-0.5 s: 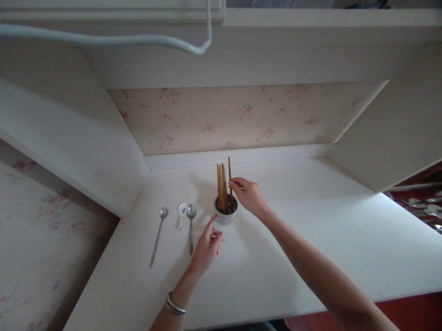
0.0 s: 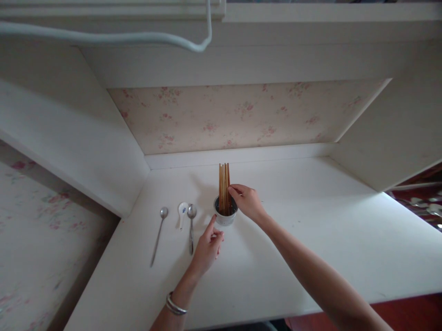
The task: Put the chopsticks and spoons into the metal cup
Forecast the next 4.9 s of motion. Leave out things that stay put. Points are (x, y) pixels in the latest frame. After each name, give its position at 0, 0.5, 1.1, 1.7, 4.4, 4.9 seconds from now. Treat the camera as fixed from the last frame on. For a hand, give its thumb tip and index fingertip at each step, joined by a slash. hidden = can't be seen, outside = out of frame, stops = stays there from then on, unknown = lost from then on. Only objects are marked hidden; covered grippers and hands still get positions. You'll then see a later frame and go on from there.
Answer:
long thin metal spoon: (158, 236) (158, 236) (158, 236) (157, 235) (219, 195) (219, 195)
metal tablespoon: (191, 228) (191, 228) (191, 228) (191, 228) (191, 229) (189, 215)
left hand: (222, 232)/(216, 215) (222, 231)/(215, 215) (191, 233)/(192, 231) (162, 228)/(159, 232) unknown
right hand: (231, 188)/(226, 191) (233, 193)/(228, 193) (246, 209)/(244, 201) (237, 212)/(232, 202) (177, 226)/(182, 218) (187, 210)/(188, 218)

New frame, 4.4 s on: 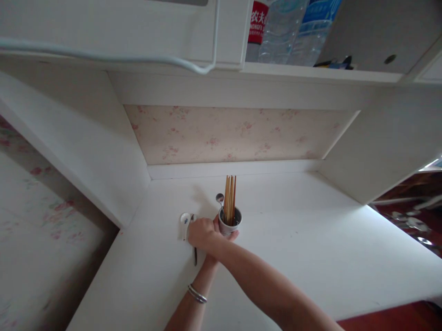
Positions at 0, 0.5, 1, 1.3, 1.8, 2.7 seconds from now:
metal tablespoon: (194, 239) (196, 224) (240, 203) (237, 208) stops
white ceramic soup spoon: (184, 224) (184, 224) (184, 224) (184, 224) (184, 224) (192, 212)
right hand: (183, 235)/(186, 227) (196, 218)/(196, 226) (240, 199)/(239, 202) (235, 210)/(238, 208) (237, 212)/(238, 209) (260, 224)/(253, 224)

